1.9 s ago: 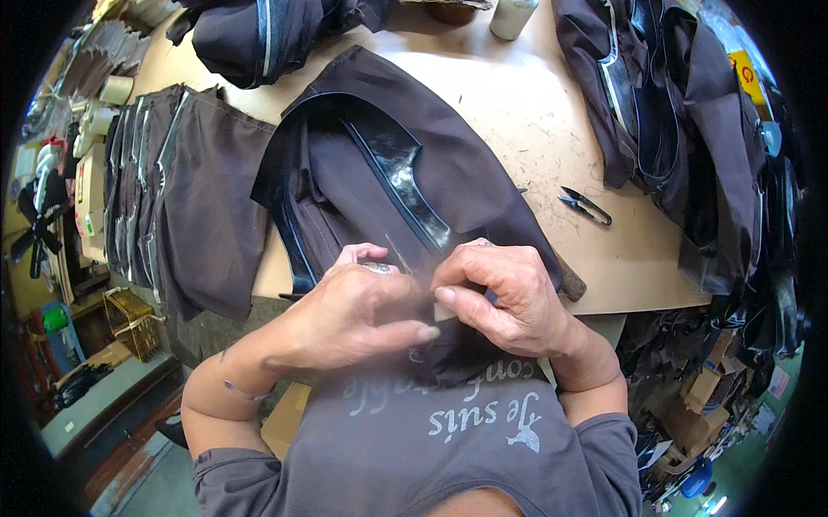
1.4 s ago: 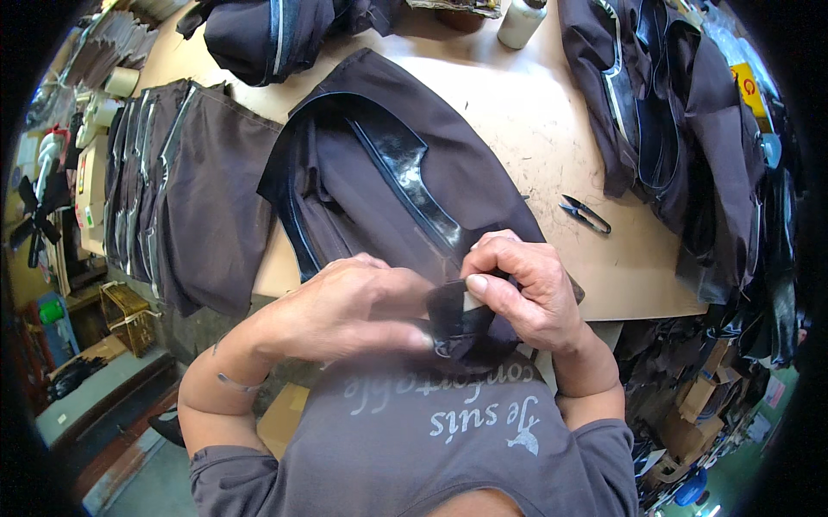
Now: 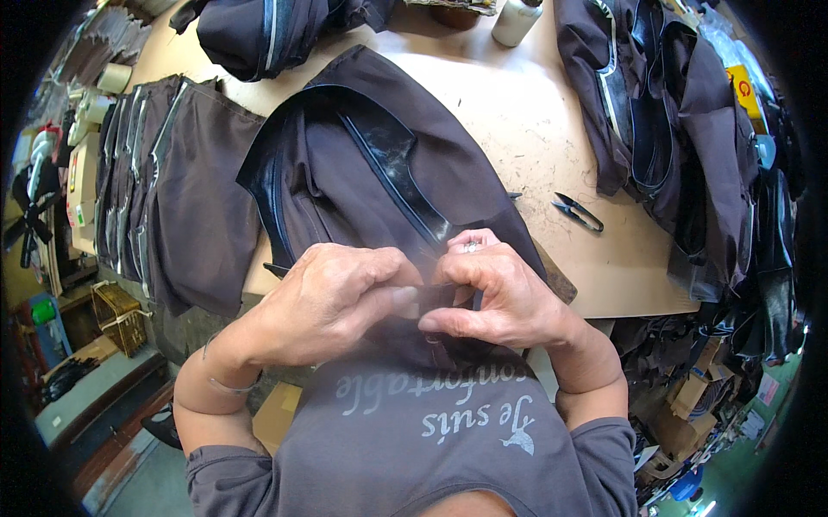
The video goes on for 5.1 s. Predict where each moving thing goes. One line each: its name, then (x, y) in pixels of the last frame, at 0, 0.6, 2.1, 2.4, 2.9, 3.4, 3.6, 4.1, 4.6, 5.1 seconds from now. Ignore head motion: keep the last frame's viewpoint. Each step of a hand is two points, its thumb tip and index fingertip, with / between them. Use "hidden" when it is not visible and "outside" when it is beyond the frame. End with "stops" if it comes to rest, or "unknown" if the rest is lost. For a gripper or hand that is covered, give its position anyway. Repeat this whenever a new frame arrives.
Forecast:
left hand: (399, 295)/(403, 288) (414, 346)/(403, 316) (396, 295)/(386, 274) (394, 293)/(396, 274) (388, 298)/(389, 280) (393, 310)/(401, 298) (393, 311)/(400, 302) (391, 322)/(400, 281) (386, 312)/(402, 291) (381, 326)/(403, 312)
right hand: (426, 329)/(442, 301) (427, 310)/(434, 299) (439, 290)/(436, 266) (439, 288)/(432, 272) (439, 295)/(436, 279) (445, 280)/(440, 282) (436, 288)/(434, 291) (434, 295)/(443, 289) (436, 294)/(442, 290) (431, 308)/(438, 300)

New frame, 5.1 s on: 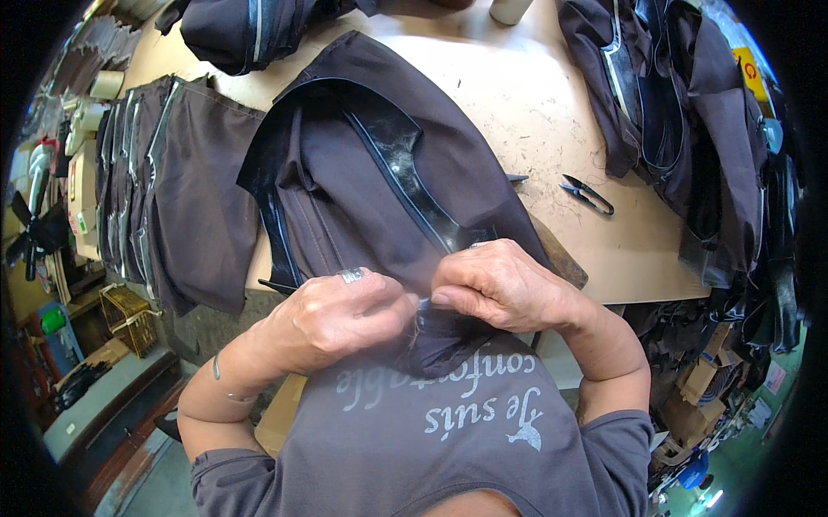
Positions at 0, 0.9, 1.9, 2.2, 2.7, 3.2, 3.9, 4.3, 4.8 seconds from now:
dark brown fabric bag lining with black leather trim: (379, 187) (380, 189) (381, 191) (382, 191) (382, 193) (381, 191) (332, 208) outside (355, 75)
hammer with wooden handle: (545, 238) (545, 238) (545, 238) (545, 238) (545, 238) (545, 238) (545, 238) (545, 238) (520, 217)
left hand: (384, 321)/(406, 306) (377, 326)/(392, 311) (391, 332)/(392, 311) (394, 341)/(398, 307) (402, 324)/(394, 315) (383, 307)/(374, 301) (218, 167)/(218, 116) (343, 55)/(414, 13) (420, 161)/(420, 140)
right hand: (436, 301)/(443, 291) (427, 311)/(437, 304) (429, 317)/(437, 305) (433, 320)/(441, 313) (428, 321)/(443, 313) (427, 307)/(434, 301) (433, 315)/(437, 304) (417, 132)/(404, 116) (520, 236)/(530, 209)

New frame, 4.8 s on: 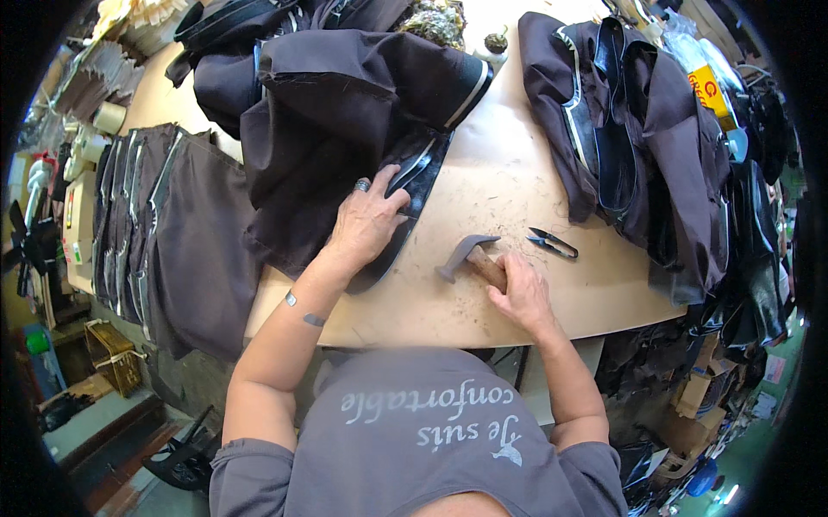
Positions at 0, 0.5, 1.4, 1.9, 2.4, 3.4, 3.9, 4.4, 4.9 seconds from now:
dark brown fabric bag lining with black leather trim: (343, 142) (342, 138) (342, 145) (342, 146) (326, 168) (663, 147) (669, 166) stops
hammer with wooden handle: (489, 269) (480, 212) (451, 269) (467, 231) (489, 261) stops
dark brown fabric bag lining with black leather trim: (207, 246) (207, 246) (207, 246) (207, 246) (207, 246) (207, 246) (243, 229) (323, 289) (349, 241)
left hand: (401, 223)/(401, 204) (394, 248)/(394, 206) (383, 219)/(395, 199) (372, 210)/(387, 171) (199, 251)/(169, 182) (253, 220)/(239, 206) (174, 207)/(161, 204) (283, 344)/(285, 342) (315, 297)/(317, 288)
right hand: (493, 284)/(501, 260) (478, 221)/(468, 202) (454, 272)/(434, 251) (455, 239)/(450, 210) (411, 132)/(445, 79) (723, 167)/(738, 154) unknown

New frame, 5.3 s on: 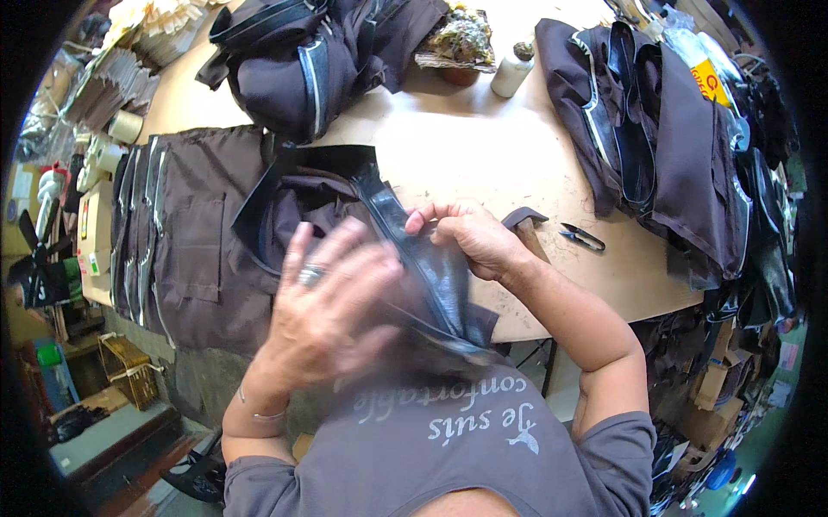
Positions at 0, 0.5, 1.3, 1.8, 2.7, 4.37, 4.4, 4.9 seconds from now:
dark brown fabric bag lining with black leather trim: (362, 239) (354, 246) (342, 242) stops
left hand: (380, 317)/(383, 268) (354, 308)/(347, 302) (401, 335)/(389, 298) (388, 323)/(387, 297) (390, 321)/(384, 304) (412, 319)/(403, 307) (411, 318)/(403, 307) (401, 316)/(392, 312)
right hand: (438, 241)/(412, 232) (426, 308)/(409, 282) (418, 297)/(421, 278) (415, 319)/(415, 302) (412, 299)/(413, 286) (428, 314)/(429, 310) (428, 313)/(429, 309) (418, 306)/(414, 295)

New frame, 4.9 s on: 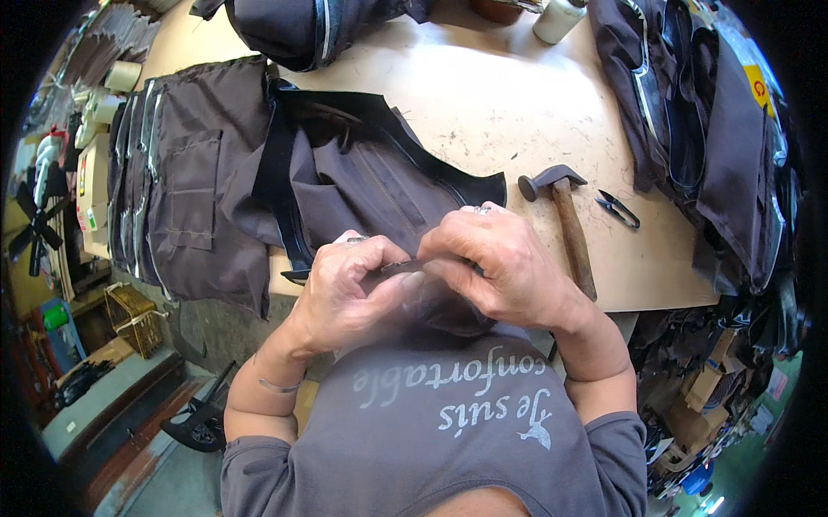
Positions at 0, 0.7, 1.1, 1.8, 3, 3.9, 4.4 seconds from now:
left hand: (414, 279)/(404, 272) (413, 300)/(399, 286) (412, 313)/(399, 287) (415, 289)/(392, 280) (390, 281)/(391, 280) (389, 284)/(387, 271) (392, 286)/(386, 280)
right hand: (436, 270)/(432, 256) (432, 271)/(432, 261) (430, 275)/(430, 263) (434, 276)/(431, 263) (420, 288)/(423, 282) (428, 282)/(419, 263) (443, 284)/(426, 281)

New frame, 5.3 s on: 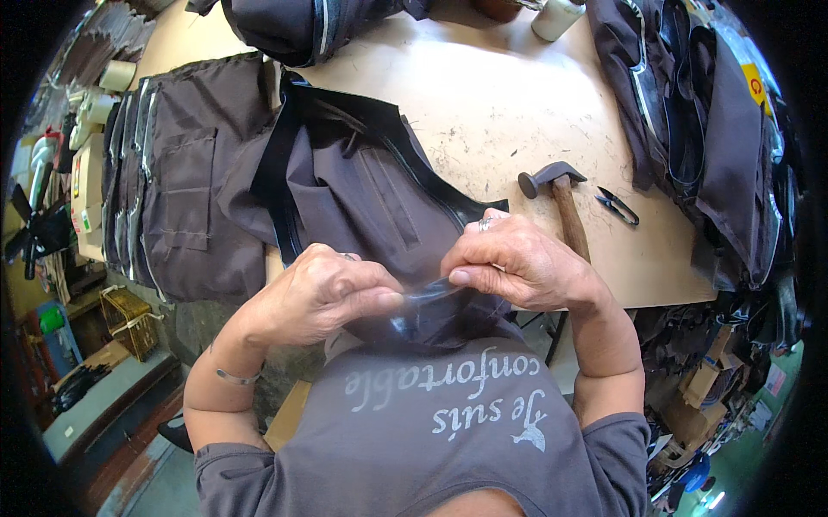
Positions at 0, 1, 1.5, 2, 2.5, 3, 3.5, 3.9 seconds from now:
hammer with wooden handle: (571, 225) (571, 225) (571, 225) (571, 225) (571, 225) (571, 225) (571, 225) (572, 207)
dark brown fabric bag lining with black leather trim: (356, 196) (357, 194) (356, 192) (353, 194) (355, 190) (367, 216) (393, 8) (395, 64)
left hand: (398, 303)/(389, 300) (401, 310)/(394, 300) (399, 303)/(392, 293) (391, 291)/(375, 286) (397, 288)/(374, 281) (289, 175)/(295, 153) (454, 113)/(495, 61) (455, 155)/(459, 133)
right hand: (455, 279)/(452, 272) (435, 291)/(434, 285) (427, 291)/(430, 287) (442, 259)/(433, 266) (428, 278)/(427, 265) (432, 341)/(430, 325) (479, 162)/(480, 153) (556, 218)/(571, 193)

